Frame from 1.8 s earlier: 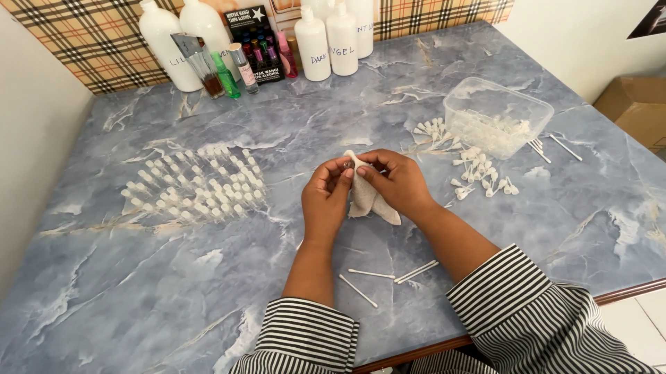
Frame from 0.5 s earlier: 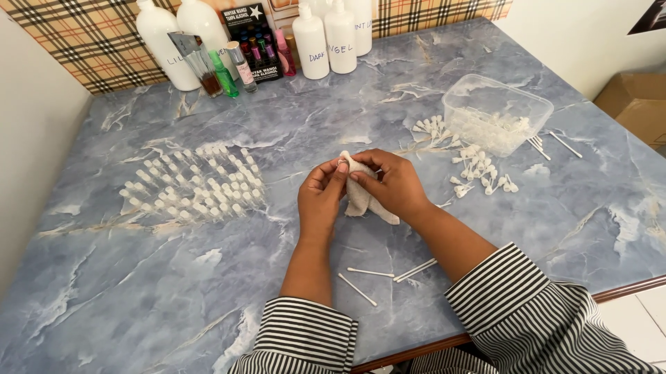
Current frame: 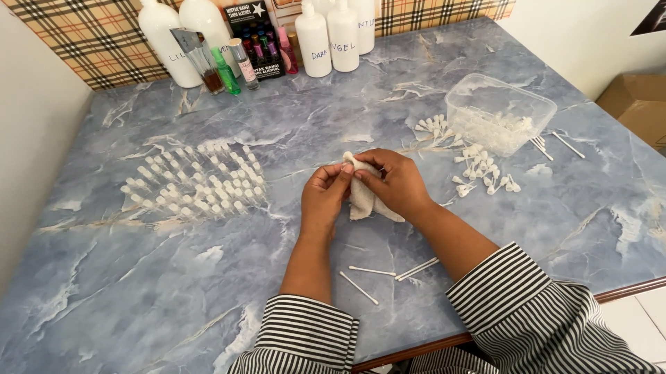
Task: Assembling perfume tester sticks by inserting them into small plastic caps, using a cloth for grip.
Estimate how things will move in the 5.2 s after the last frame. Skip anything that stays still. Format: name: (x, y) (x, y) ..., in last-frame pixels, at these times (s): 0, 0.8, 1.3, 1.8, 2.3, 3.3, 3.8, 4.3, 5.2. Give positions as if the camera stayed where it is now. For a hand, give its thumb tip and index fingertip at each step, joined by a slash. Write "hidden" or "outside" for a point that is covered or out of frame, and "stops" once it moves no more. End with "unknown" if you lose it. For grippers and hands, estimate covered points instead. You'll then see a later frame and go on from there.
small off-white cloth: (366, 195) (369, 201) (370, 219) (376, 219) stops
white cotton swab: hidden hidden hidden (378, 196) (382, 170) (361, 176) stops
left hand: (351, 165)/(349, 166) (346, 164)/(340, 161) (345, 166)/(342, 159) (356, 172)/(357, 162) (352, 179)/(351, 163) stops
right hand: (357, 172)/(357, 158) (359, 177)/(360, 167) (351, 199)/(345, 189) (393, 194)/(387, 188) (394, 170)/(392, 171) (370, 179)/(361, 160) (369, 179)/(360, 152) (373, 173)/(362, 141) (375, 177)/(363, 148)

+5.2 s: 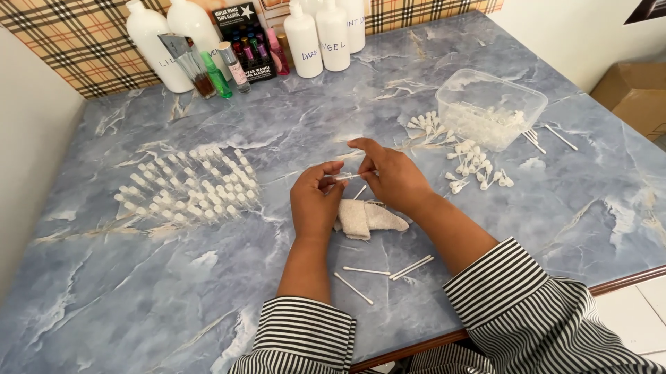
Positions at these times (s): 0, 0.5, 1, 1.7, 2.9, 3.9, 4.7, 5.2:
white cotton swab: (353, 176) (351, 177) (364, 172) (364, 199) hidden (370, 195) stops
left hand: (345, 184)/(342, 164) (347, 185)/(346, 166) (342, 183)/(339, 166) (346, 180)/(341, 167) (342, 181)/(342, 162) (339, 174)/(325, 152) (434, 182)/(441, 168) (445, 202)/(441, 192)
right hand: (366, 177)/(353, 147) (366, 180)/(353, 149) (371, 175)/(360, 151) (365, 189)/(362, 181) (355, 193)/(351, 177) (365, 176)/(360, 161) (455, 160)/(459, 163) (455, 193)/(451, 189)

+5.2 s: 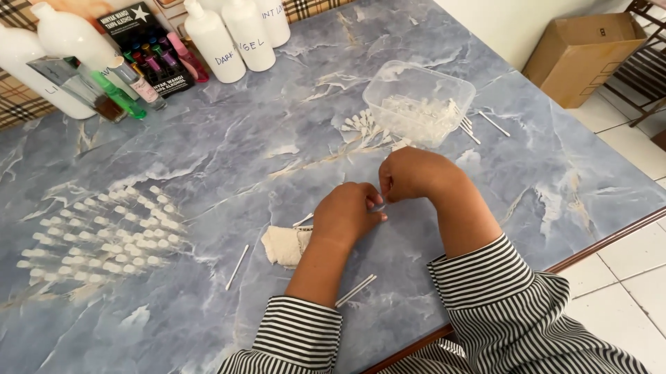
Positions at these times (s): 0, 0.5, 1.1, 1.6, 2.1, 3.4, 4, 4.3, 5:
white cotton swab: (304, 220) (304, 220) (304, 220) (304, 220) (300, 220) (264, 201) (261, 203) (256, 205) (281, 214)
white tester cap with stick: hidden (372, 180) (285, 176) (268, 198) (248, 200) (255, 198) (255, 198) (253, 198) (244, 196)
left hand: (380, 219)/(377, 205) (370, 189)/(370, 180) (282, 180)/(281, 175) (266, 208)/(264, 195) (258, 204)/(254, 191) (260, 200)/(257, 192) (260, 201)/(257, 191) (259, 199)/(255, 190) (251, 198)/(248, 186)
right hand: (392, 201)/(390, 196) (379, 183)/(382, 184) (292, 175)/(289, 174) (273, 193)/(271, 190) (308, 224)/(307, 218) (275, 198)/(274, 197) (276, 196)/(276, 196) (274, 199)/(274, 199) (306, 208)/(307, 208)

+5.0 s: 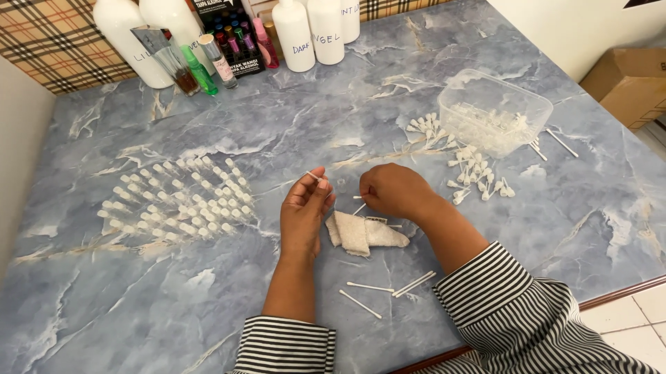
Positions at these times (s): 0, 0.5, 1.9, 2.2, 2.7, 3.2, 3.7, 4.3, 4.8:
small off-white cloth: (364, 233) (364, 233) (376, 187) (357, 196) (361, 195) (380, 217) (374, 241) stops
white tester cap with stick: (317, 178) (321, 177) (338, 179) (339, 185) (330, 180) (322, 175) (341, 182) (347, 169) hidden
left hand: (325, 181)/(321, 169) (328, 181)/(326, 168) (338, 186)/(336, 175) (345, 189)/(333, 166) (349, 193)/(332, 161) (323, 181)/(319, 166) (342, 185)/(333, 181) (348, 197)/(341, 174) (345, 196)/(343, 182)
right hand: (368, 198)/(368, 198) (366, 202)/(366, 198) (374, 173)/(371, 166) (356, 183)/(351, 163) (352, 183)/(349, 163) (364, 206)/(354, 194) (349, 183)/(345, 175) (356, 169)/(354, 164) (346, 181)/(344, 179)

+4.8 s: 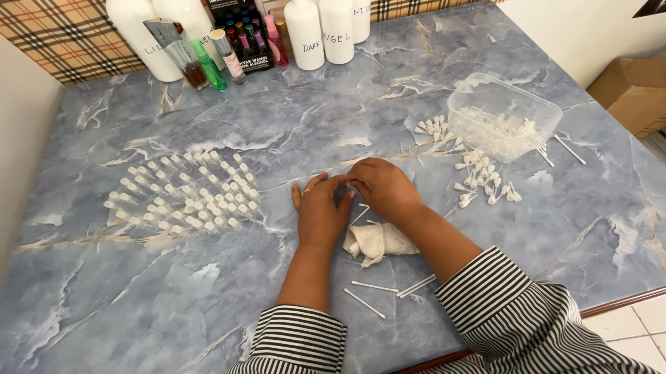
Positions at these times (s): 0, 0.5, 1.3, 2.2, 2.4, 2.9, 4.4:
small clear tester vial: (347, 191) (344, 191) (348, 191) (345, 174) stops
white tester cap with stick: hidden hidden (349, 183) (354, 164) (351, 161) (347, 161) (336, 162)
left hand: (351, 196)/(350, 182) (349, 196)/(348, 184) (349, 195)/(347, 183) (347, 181)/(338, 162) (345, 181)/(336, 160) stops
right hand: (353, 180)/(351, 178) (348, 184)/(347, 181) (353, 181)/(348, 183) (357, 167)/(356, 151) (352, 169)/(353, 150) (350, 173)/(349, 151) (346, 175)/(345, 157)

